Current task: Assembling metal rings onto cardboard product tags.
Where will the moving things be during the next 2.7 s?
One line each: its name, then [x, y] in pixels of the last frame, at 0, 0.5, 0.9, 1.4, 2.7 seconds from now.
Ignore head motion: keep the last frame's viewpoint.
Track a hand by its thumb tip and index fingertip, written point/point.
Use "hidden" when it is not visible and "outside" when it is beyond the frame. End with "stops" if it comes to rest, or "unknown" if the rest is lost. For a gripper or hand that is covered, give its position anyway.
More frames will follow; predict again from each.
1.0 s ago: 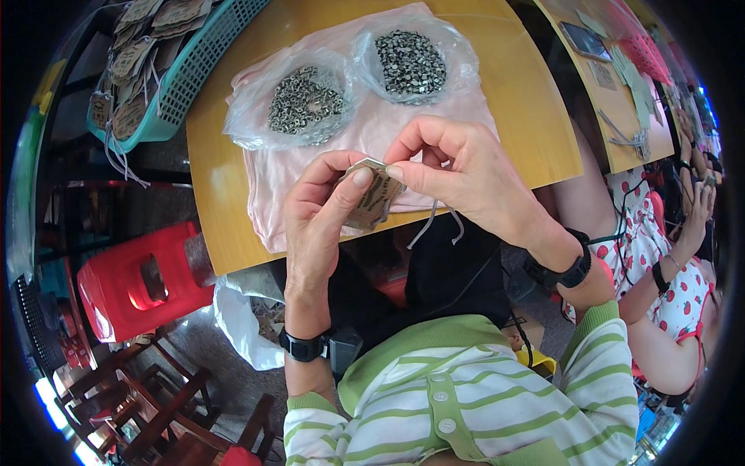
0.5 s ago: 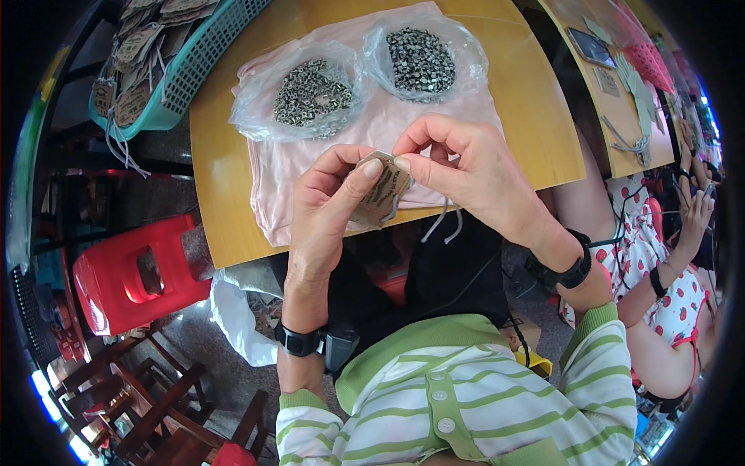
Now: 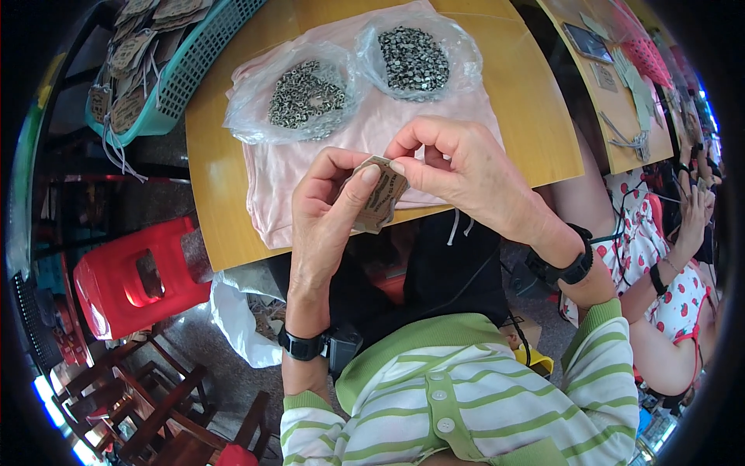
brown cardboard tags with string: [376, 195] [380, 193] [380, 194] [389, 197] [383, 179]
left hand: [372, 168]/[370, 162] [375, 172]/[375, 161] [380, 175]/[383, 161] [382, 172]/[386, 156] [377, 187]/[368, 161]
right hand: [403, 168]/[407, 164] [407, 176]/[413, 172] [411, 174]/[410, 170] [414, 179]/[415, 173] [421, 159]/[423, 164]

